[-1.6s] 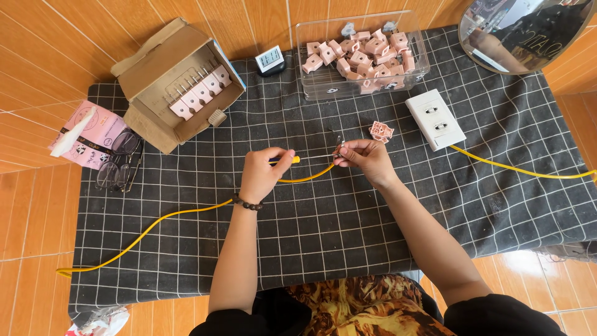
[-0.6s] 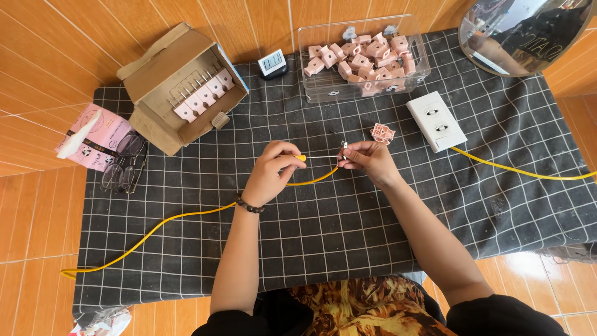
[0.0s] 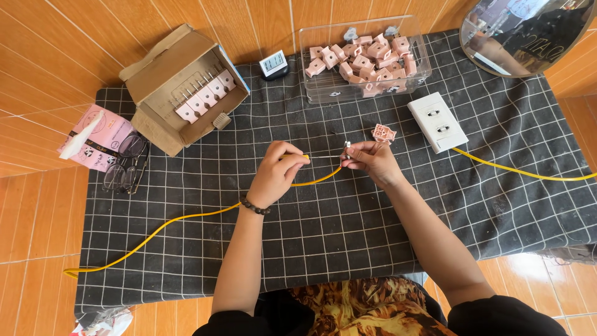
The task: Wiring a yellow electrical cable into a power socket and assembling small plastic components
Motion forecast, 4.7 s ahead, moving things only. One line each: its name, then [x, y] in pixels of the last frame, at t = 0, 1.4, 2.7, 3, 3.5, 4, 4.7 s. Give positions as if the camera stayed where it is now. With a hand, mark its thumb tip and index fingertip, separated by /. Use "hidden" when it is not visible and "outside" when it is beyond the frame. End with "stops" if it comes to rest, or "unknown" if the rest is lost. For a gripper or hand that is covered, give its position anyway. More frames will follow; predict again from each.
yellow-handled screwdriver: [304, 157] [274, 157] stops
round tabletop mirror: [523, 34] [524, 20] stops
left hand: [301, 161]/[307, 161] [327, 170]/[323, 175] stops
right hand: [347, 149]/[345, 149] [551, 24]/[595, 14] [542, 27]/[542, 31] [542, 28]/[541, 32] [542, 29]/[539, 36] [510, 60]/[518, 52] [505, 64]/[510, 63]

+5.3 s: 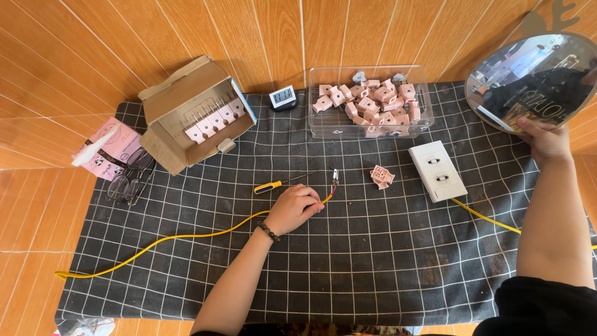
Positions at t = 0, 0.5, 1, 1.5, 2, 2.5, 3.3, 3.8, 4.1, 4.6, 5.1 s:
yellow electrical cable: [192, 236] [193, 237] [190, 237] [193, 238] [187, 242] [190, 247] [194, 256] [195, 258] [195, 261] [190, 265] [181, 281]
pink plug shell half: [378, 174] [378, 174] [378, 174] [382, 177] [359, 176] [346, 185] [342, 184] [342, 188] [341, 187] [334, 191] [320, 204]
round tabletop mirror: [532, 82] [533, 83] [533, 82] [531, 104] stops
left hand: [323, 206]/[318, 212] [323, 207]/[318, 213] [323, 206]/[319, 211] [325, 207]/[319, 212] [324, 201]/[320, 203] [323, 204]/[327, 194] [323, 210]/[335, 197] [322, 214]/[335, 201] [323, 215]/[337, 200] [329, 212]/[329, 206] [323, 185]/[321, 170]
right hand: [517, 118]/[528, 108] [519, 117]/[526, 111] [516, 120]/[561, 114] [383, 178]/[386, 165] [354, 179]/[368, 166] [343, 178]/[339, 174] [342, 188]/[339, 169] [338, 181]/[337, 176] [340, 179]/[337, 172] [334, 185]/[330, 182] [314, 201]/[310, 197]

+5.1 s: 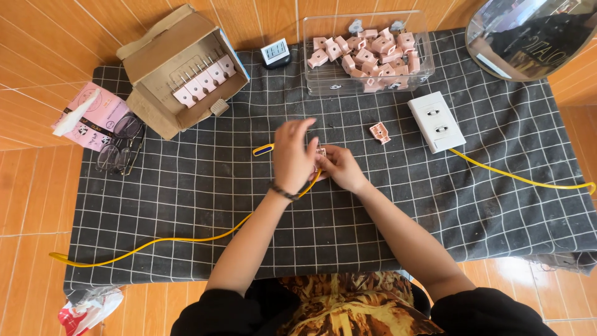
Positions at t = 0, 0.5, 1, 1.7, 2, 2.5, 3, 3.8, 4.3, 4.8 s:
yellow electrical cable: [187, 240] [192, 242] [187, 233] [187, 228] [187, 229] [187, 228] [183, 234] [180, 235] [186, 225] [187, 220]
pink plug shell half: [320, 155] [320, 160] [323, 153] [330, 153] [331, 151] [328, 153] [306, 198] [305, 196] [324, 155] [325, 148]
pink plug shell half: [380, 133] [340, 136] [297, 140] [325, 152] [327, 149] [327, 151] [307, 195] [305, 192] [324, 153] [323, 147]
left hand: [322, 137]/[319, 122] [392, 144]/[390, 137] [303, 146]/[300, 136] [324, 165]/[327, 147] [324, 162]/[332, 147] [327, 168]/[330, 142] [345, 147]/[346, 131] [321, 155]/[318, 157] [305, 145]/[306, 142] [320, 152]/[316, 143]
right hand: [312, 156]/[308, 153] [310, 157]/[306, 156] [318, 151]/[312, 154] [324, 149]/[319, 149] [324, 153]/[318, 145] [319, 154]/[317, 151] [299, 205]/[295, 190] [301, 204]/[297, 189] [314, 162]/[313, 154] [318, 161]/[324, 132]

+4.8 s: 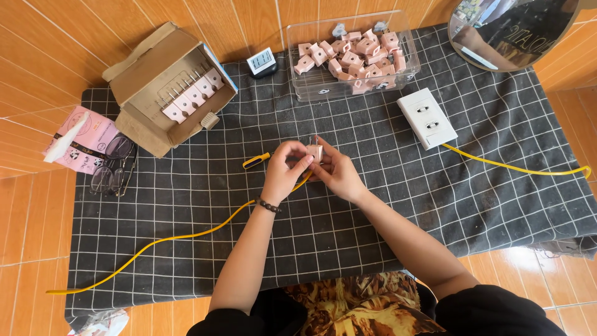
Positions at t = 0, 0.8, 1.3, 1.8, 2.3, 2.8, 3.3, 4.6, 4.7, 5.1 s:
yellow-handled screwdriver: [261, 158] [261, 158] [261, 158] [261, 158] [261, 158] [261, 158] [269, 146] [293, 150] stops
yellow electrical cable: [182, 237] [182, 242] [183, 241] [185, 239] [181, 241] [181, 247] [194, 225] stops
pink plug shell half: [315, 153] [304, 150] [315, 158] [322, 163] [310, 155] [314, 151] [334, 131] stops
pink plug shell half: [313, 152] [302, 149] [311, 157] [317, 162] [307, 154] [313, 150] [334, 130] stops
left hand: [311, 157]/[306, 148] [304, 151]/[296, 139] [311, 159]/[305, 143] [317, 164]/[314, 147] [309, 157]/[303, 142] [292, 155]/[294, 140] [280, 145]/[282, 138] [297, 156]/[300, 149] [295, 154]/[294, 146] [291, 150]/[295, 146]
right hand: [310, 167]/[314, 137] [333, 175]/[333, 168] [319, 165]/[319, 163] [320, 155]/[316, 157] [316, 153]/[309, 152] [310, 161]/[313, 155] [331, 137]/[333, 135] [328, 144]/[339, 136] stops

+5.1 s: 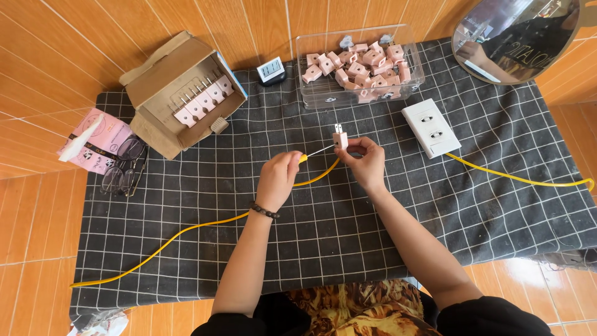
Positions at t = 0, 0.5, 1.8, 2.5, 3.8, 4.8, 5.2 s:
yellow-handled screwdriver: [303, 158] [304, 155] [305, 155] [305, 152] [281, 167] [301, 159] [307, 161]
pink plug shell half: [339, 141] [337, 144] [336, 146] [337, 143] [350, 141] stops
left hand: [299, 156]/[303, 152] [303, 158]/[309, 156] [302, 161]/[310, 159] [296, 154]/[306, 156] [282, 146]/[273, 150] [307, 160]/[304, 155] [313, 164]/[310, 157]
right hand: [336, 150]/[346, 142] [335, 150]/[344, 142] [336, 153]/[344, 146] [334, 150]/[339, 146] [348, 148]/[344, 140] stops

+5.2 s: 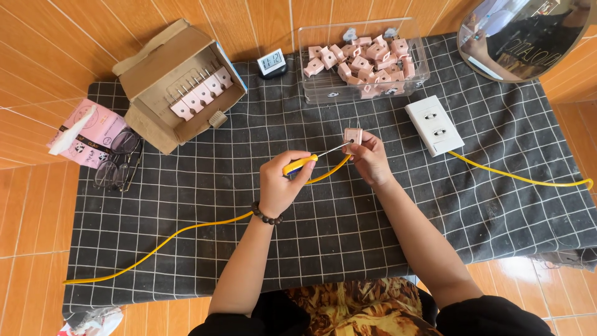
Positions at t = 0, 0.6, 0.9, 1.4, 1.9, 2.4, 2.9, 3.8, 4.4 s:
yellow-handled screwdriver: [309, 159] [307, 159] [311, 153] [306, 154] [305, 155] [291, 149] [268, 154] stops
yellow electrical cable: [201, 225] [200, 225] [201, 225] [199, 225] [198, 224] [198, 224] [198, 224] [188, 220] [188, 218]
pink plug shell half: [353, 138] [348, 140] [347, 139] [346, 139] [344, 137] [340, 140] [342, 140] [315, 154] [309, 152]
pink plug shell half: [352, 138] [343, 141] [343, 140] [342, 140] [341, 138] [337, 141] [340, 140] [314, 155] [308, 153]
white power socket box: [435, 125] [435, 125] [435, 125] [435, 125] [435, 125] [435, 125] [435, 125] [435, 125] [335, 153]
left hand: [313, 161]/[311, 153] [307, 160]/[304, 149] [308, 159]/[312, 157] [301, 158]/[303, 167] [301, 153]/[301, 147] [283, 152]/[292, 149] [336, 179]/[339, 178] [315, 159]/[312, 149] [311, 157]/[307, 146]
right hand: [349, 145]/[346, 136] [337, 150]/[347, 142] [338, 150]/[349, 143] [336, 150]/[345, 143] [335, 145]/[343, 139] [333, 150]/[341, 144] [349, 136]/[345, 131] [382, 134]/[416, 108] [339, 172]/[341, 135]

